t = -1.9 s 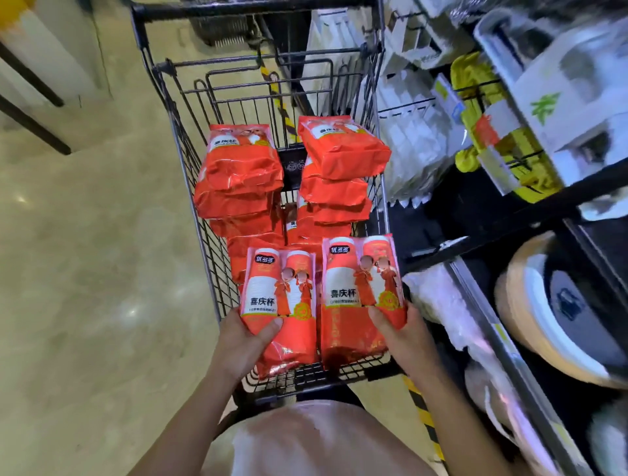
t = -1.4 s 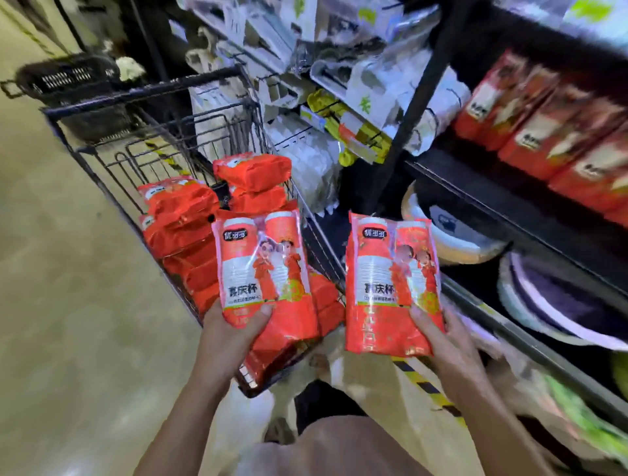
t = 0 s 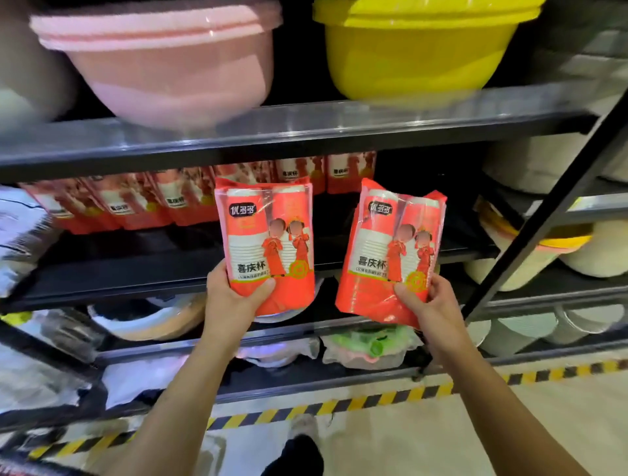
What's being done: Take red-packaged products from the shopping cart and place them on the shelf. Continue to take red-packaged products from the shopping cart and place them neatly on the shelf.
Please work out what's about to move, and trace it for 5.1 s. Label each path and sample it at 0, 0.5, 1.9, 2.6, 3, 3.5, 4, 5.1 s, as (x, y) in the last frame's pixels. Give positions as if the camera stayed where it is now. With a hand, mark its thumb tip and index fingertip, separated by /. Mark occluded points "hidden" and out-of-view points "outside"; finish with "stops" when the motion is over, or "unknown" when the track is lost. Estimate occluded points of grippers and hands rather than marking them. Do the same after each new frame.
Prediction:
red pack of paper cups: (268, 245) (296, 207) (303, 192) (301, 178) stops
red pack of paper cups: (391, 255) (374, 208) (354, 191) (356, 175) stops
left hand: (277, 279)/(253, 259) (303, 235)/(279, 228) (297, 201)/(279, 197) (268, 288)/(253, 270) (208, 461)/(187, 433) outside outside outside
right hand: (395, 286)/(407, 273) (379, 238)/(401, 217) (357, 190)/(375, 179) (381, 280)/(400, 271) (392, 448)/(410, 420) outside/(191, 431) outside outside

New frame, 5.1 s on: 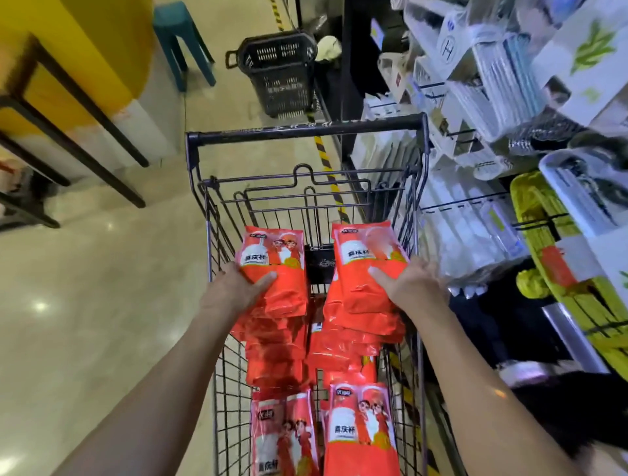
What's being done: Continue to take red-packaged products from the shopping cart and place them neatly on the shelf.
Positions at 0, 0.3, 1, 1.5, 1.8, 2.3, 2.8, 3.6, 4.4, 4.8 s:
red pack of paper cups: (272, 267) (275, 270) (262, 305) outside outside hidden hidden hidden hidden hidden
red pack of paper cups: (370, 263) (358, 267) (374, 301) outside hidden hidden hidden hidden hidden hidden
left hand: (277, 271)/(237, 269) (283, 275)/(257, 273) (264, 335)/(257, 318) outside outside unknown
right hand: (370, 267)/(419, 257) (343, 273)/(385, 285) (368, 330)/(402, 300) outside unknown

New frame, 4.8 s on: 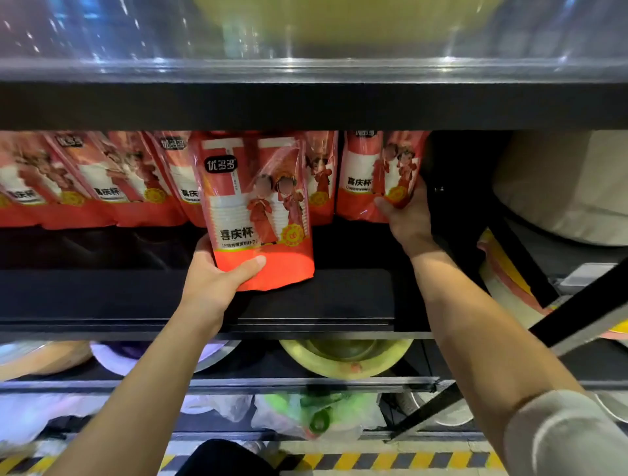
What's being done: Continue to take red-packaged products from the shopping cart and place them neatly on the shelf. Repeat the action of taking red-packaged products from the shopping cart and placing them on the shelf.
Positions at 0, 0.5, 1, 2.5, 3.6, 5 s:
red pack of paper cups: (255, 209) (259, 205) (276, 211) (381, 184) stops
left hand: (268, 259)/(237, 236) (268, 262)/(239, 235) (284, 263)/(249, 241) (309, 281)/(285, 253) outside unknown
right hand: (377, 201)/(406, 176) (371, 182)/(405, 161) (367, 202)/(374, 200) (389, 199)/(406, 176) outside outside

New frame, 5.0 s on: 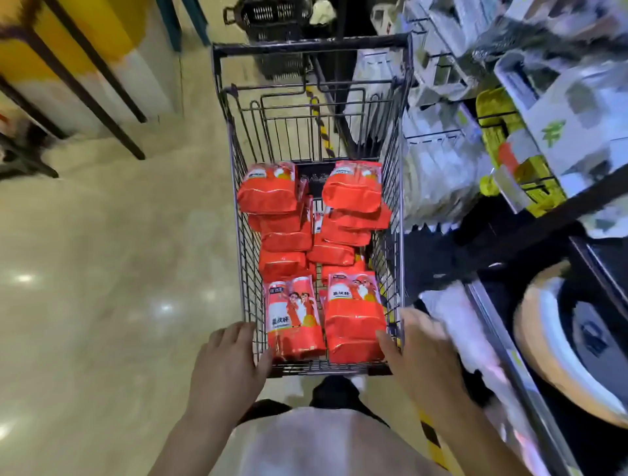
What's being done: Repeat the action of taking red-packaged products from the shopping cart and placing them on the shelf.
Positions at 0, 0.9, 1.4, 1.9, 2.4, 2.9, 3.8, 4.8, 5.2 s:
red pack of paper cups: (293, 316) (297, 308) (296, 306) (287, 287) (352, 320) outside outside outside outside
red pack of paper cups: (353, 304) (346, 297) (347, 297) (369, 314) outside outside outside outside outside
left hand: (266, 355)/(249, 343) (310, 313)/(267, 326) (306, 319)/(274, 327) (294, 309)/(276, 292) (345, 366)/(325, 299) outside/(578, 388) outside outside outside
right hand: (381, 330)/(395, 328) (339, 297)/(377, 306) (344, 305)/(373, 307) (363, 338)/(393, 321) outside outside outside outside outside

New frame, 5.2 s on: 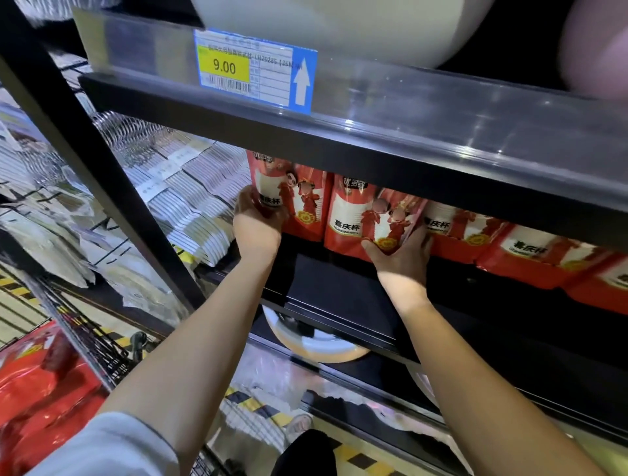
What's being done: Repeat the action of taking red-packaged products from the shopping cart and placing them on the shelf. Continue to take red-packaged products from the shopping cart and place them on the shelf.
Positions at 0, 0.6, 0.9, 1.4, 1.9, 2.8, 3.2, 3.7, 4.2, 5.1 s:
red pack of paper cups: (34, 361) (34, 361) (34, 361) (34, 361) (34, 361) (34, 361) (24, 374) (29, 379) (9, 386) outside
left hand: (281, 208)/(262, 196) (280, 290)/(253, 261) outside/(212, 437) outside outside outside outside outside outside unknown
right hand: (365, 242)/(420, 222) (403, 303)/(435, 288) (422, 469)/(449, 418) outside outside outside outside/(46, 337) outside/(65, 352) outside/(37, 363) outside

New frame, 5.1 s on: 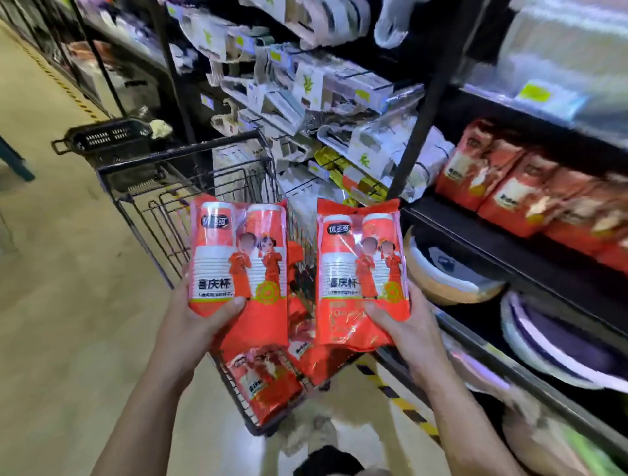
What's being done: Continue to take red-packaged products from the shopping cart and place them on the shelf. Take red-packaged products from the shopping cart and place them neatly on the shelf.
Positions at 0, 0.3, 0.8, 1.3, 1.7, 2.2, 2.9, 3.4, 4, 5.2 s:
red pack of paper cups: (238, 275) (351, 263) (591, 282) outside outside (610, 240) (619, 233) outside outside hidden
red pack of paper cups: (361, 275) (497, 312) outside outside outside outside outside outside outside hidden
left hand: (242, 303)/(219, 274) (351, 293)/(321, 256) (571, 309)/(517, 266) outside/(589, 254) (612, 267)/(591, 239) (580, 260)/(546, 242) (585, 245)/(551, 225) (582, 245)/(538, 239) (493, 346)/(487, 318) (175, 412)/(148, 415)
right hand: (362, 305)/(385, 276) (491, 350)/(518, 320) outside outside outside outside outside outside outside (348, 340)/(363, 333)

